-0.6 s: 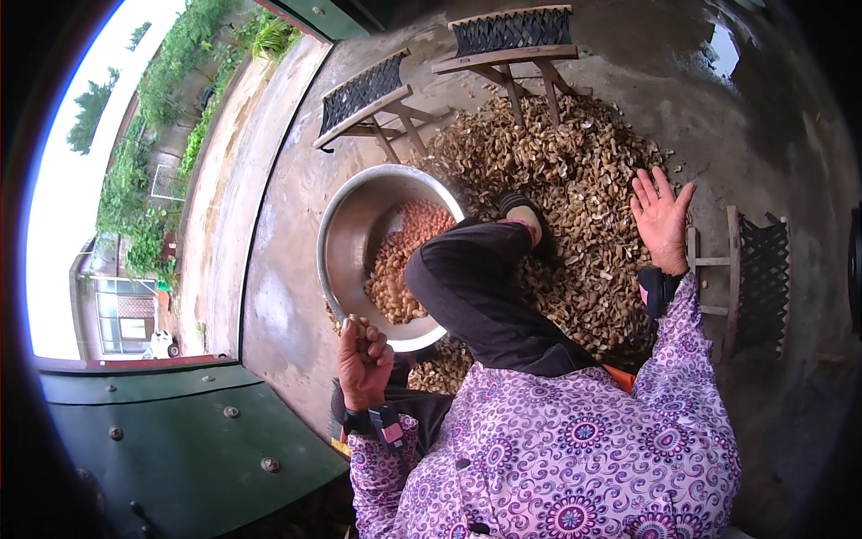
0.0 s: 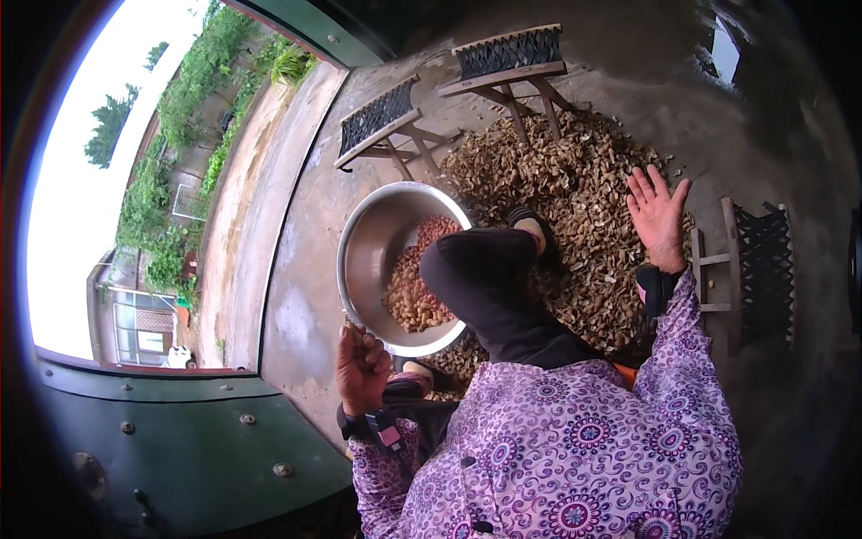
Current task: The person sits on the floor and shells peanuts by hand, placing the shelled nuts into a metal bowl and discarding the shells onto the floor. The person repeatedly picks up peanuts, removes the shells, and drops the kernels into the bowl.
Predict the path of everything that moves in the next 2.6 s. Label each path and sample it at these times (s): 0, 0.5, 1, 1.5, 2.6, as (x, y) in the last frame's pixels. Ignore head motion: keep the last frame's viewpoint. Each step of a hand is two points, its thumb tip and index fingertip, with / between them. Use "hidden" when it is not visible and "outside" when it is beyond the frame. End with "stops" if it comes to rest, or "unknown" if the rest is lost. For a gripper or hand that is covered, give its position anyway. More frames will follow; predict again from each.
left hand: (344, 332)/(359, 331) (346, 330)/(356, 331) (345, 319)/(358, 317) (335, 335)/(345, 332) (367, 339)/(366, 332)
right hand: (688, 179)/(648, 166) (687, 116)/(637, 116) (588, 62)/(526, 96) (403, 181)/(415, 207) (357, 318)/(379, 318)

